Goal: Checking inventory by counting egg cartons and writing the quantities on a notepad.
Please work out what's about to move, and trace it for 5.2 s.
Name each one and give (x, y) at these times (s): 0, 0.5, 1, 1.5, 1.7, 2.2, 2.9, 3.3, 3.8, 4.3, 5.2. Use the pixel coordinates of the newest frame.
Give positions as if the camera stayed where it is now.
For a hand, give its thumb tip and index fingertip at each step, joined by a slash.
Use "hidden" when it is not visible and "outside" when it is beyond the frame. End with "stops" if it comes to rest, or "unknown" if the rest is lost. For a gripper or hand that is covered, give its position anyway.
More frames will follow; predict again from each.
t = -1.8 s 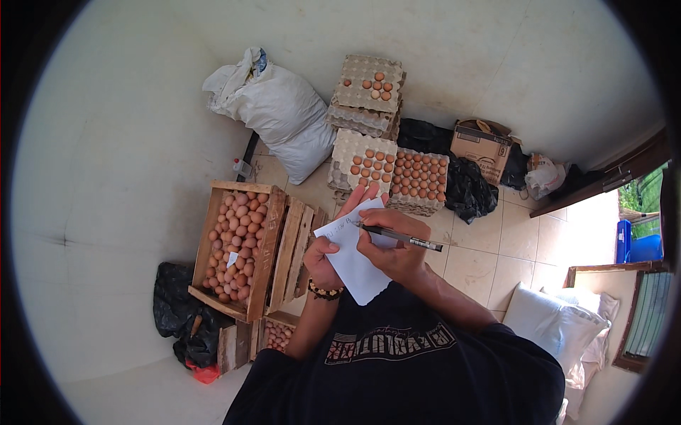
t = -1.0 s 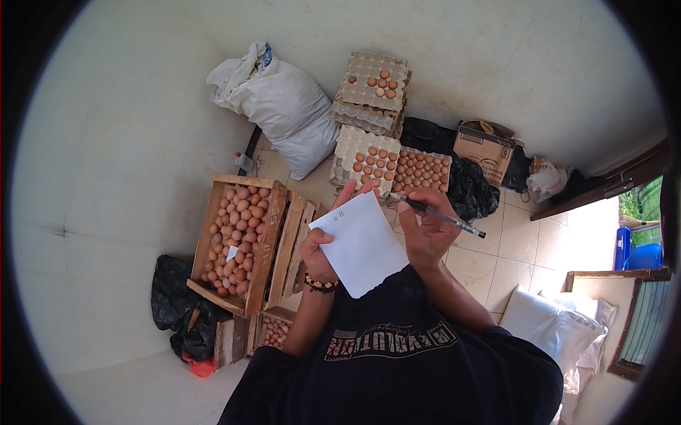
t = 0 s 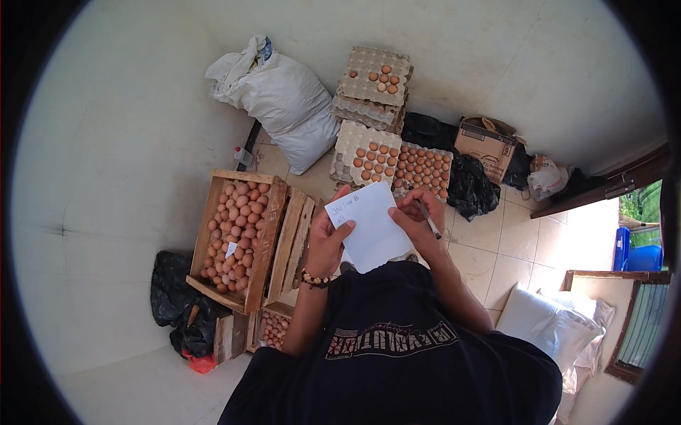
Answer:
white paper notepad: (369, 226) (322, 222) stops
black ballpoint pen: (428, 218) (420, 230) (417, 227) (424, 222) (424, 220) (409, 228) (406, 228) (411, 217) (396, 230) (400, 223) (423, 183)
left hand: (354, 223)/(345, 189) (313, 223)/(302, 198) (302, 222)/(290, 198) (304, 222)/(293, 198) (306, 222)/(295, 199) (305, 220)/(298, 202) stops
right hand: (392, 212)/(405, 204) (400, 216)/(389, 215) (405, 217)/(397, 217) (411, 206)/(402, 208) (414, 202)/(404, 199) (399, 216)/(390, 212) (395, 215)/(387, 210) (401, 206)/(396, 198) (385, 221)/(379, 218) (386, 214)/(381, 209) (404, 173)/(399, 157)

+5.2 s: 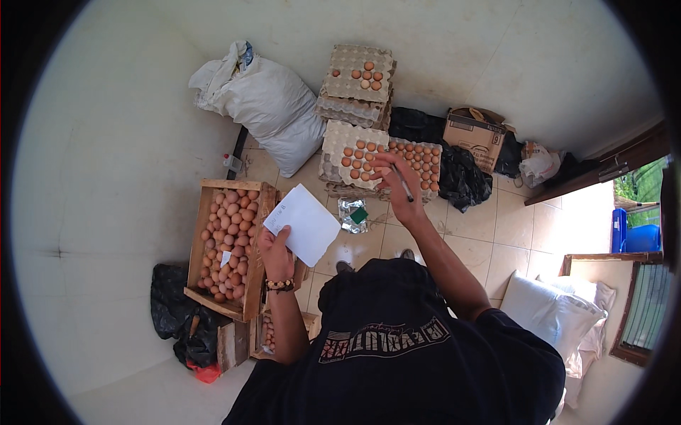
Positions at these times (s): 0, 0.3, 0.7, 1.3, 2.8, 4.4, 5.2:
black ballpoint pen: (402, 183) (397, 191) (392, 196) (392, 191) (386, 186) (378, 186) (381, 165)
right hand: (383, 173)/(378, 158) (393, 180)/(387, 164) (384, 193)/(390, 193) (391, 193)/(392, 187) (387, 192)/(386, 182) (378, 194)/(377, 184) (381, 177)/(381, 164)

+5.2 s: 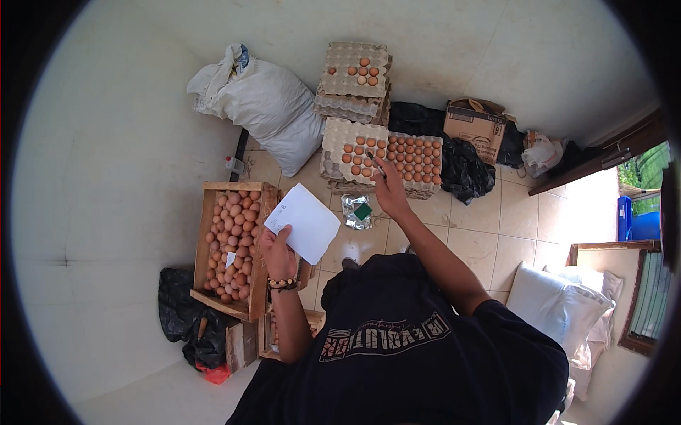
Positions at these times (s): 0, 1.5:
black ballpoint pen: (376, 163) (394, 176)
right hand: (376, 175)/(375, 162) (392, 183)/(395, 173)

